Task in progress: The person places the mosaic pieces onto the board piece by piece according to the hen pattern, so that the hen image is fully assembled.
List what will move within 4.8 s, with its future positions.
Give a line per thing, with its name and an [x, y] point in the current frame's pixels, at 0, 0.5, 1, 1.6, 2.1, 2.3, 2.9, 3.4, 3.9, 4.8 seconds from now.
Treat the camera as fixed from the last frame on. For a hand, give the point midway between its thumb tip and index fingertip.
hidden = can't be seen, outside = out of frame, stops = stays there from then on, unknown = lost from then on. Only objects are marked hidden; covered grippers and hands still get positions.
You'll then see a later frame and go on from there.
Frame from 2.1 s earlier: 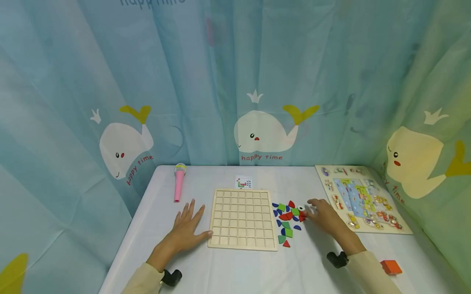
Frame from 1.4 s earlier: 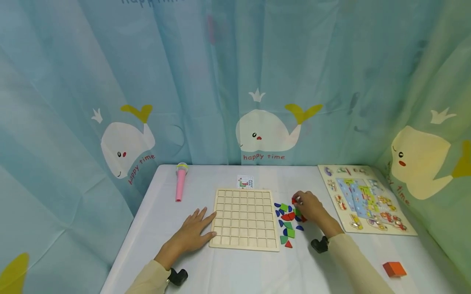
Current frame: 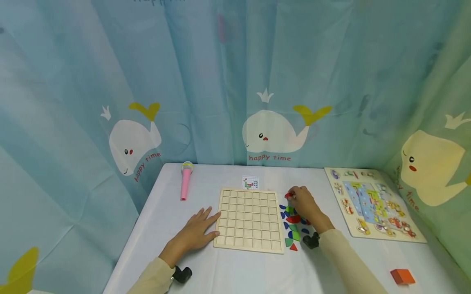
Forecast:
red quarter-circle mosaic piece: [288, 195] [260, 192] [238, 197] [233, 199] stops
right hand: [297, 196] [270, 193] [247, 198] [242, 200] [242, 202] [242, 202] [269, 199] [315, 215] [318, 223] [320, 224]

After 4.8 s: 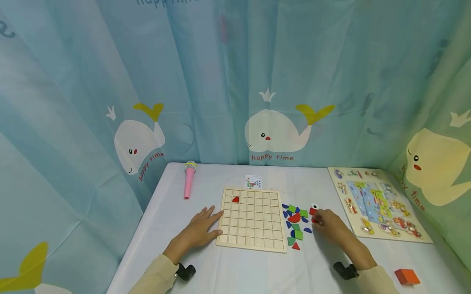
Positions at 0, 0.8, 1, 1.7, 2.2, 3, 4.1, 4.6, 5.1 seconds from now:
red triangle mosaic piece: [315, 220] [309, 215] [296, 210] [246, 202] [230, 203] stops
right hand: [322, 223] [317, 218] [304, 212] [254, 204] [237, 206] [236, 207] [239, 209] [262, 207] [306, 207]

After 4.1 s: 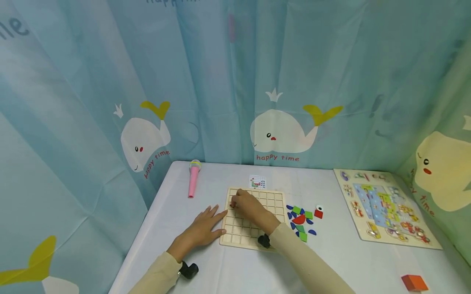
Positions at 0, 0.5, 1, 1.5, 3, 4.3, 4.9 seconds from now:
white eye mosaic piece: [320, 208] [320, 208] [320, 208] [320, 208] [312, 204] [305, 199] [298, 198]
right hand: [243, 209] [267, 207] [311, 208] [330, 208] [324, 206] [314, 202] [307, 199]

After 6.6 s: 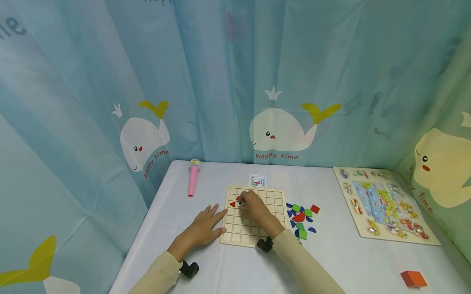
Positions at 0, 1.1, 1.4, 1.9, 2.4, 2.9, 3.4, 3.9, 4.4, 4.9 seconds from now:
green square mosaic piece: [297, 207] [297, 207] [297, 207] [297, 207] [297, 207] [297, 207] [296, 205] [297, 201] [292, 199] [284, 198]
right hand: [248, 205] [247, 206] [247, 206] [250, 205] [283, 200] [305, 208] [305, 206] [306, 203] [303, 200] [293, 198]

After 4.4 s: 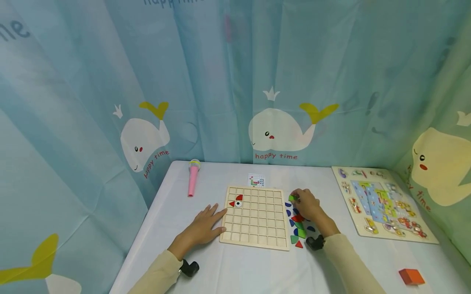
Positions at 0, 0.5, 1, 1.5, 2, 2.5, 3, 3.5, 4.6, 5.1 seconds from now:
green square mosaic piece: [291, 198] [283, 197] [262, 203] [244, 210] [240, 212] stops
right hand: [302, 200] [292, 197] [272, 204] [253, 211] [249, 214] [247, 214] [247, 214] [272, 207] [314, 209] [318, 209]

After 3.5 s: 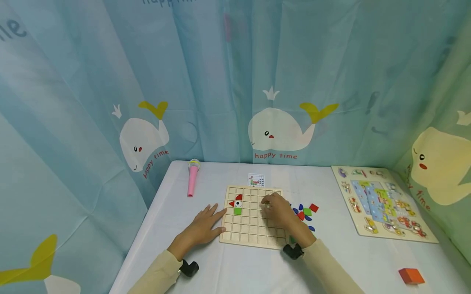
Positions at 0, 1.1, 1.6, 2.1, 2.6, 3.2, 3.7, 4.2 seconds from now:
green square mosaic piece: [308, 212] [308, 208] [312, 209] [313, 213] [311, 214] [287, 207] [248, 216] [238, 219]
right hand: [271, 207] [314, 208] [318, 209] [323, 214] [321, 215] [297, 208] [257, 216] [247, 221]

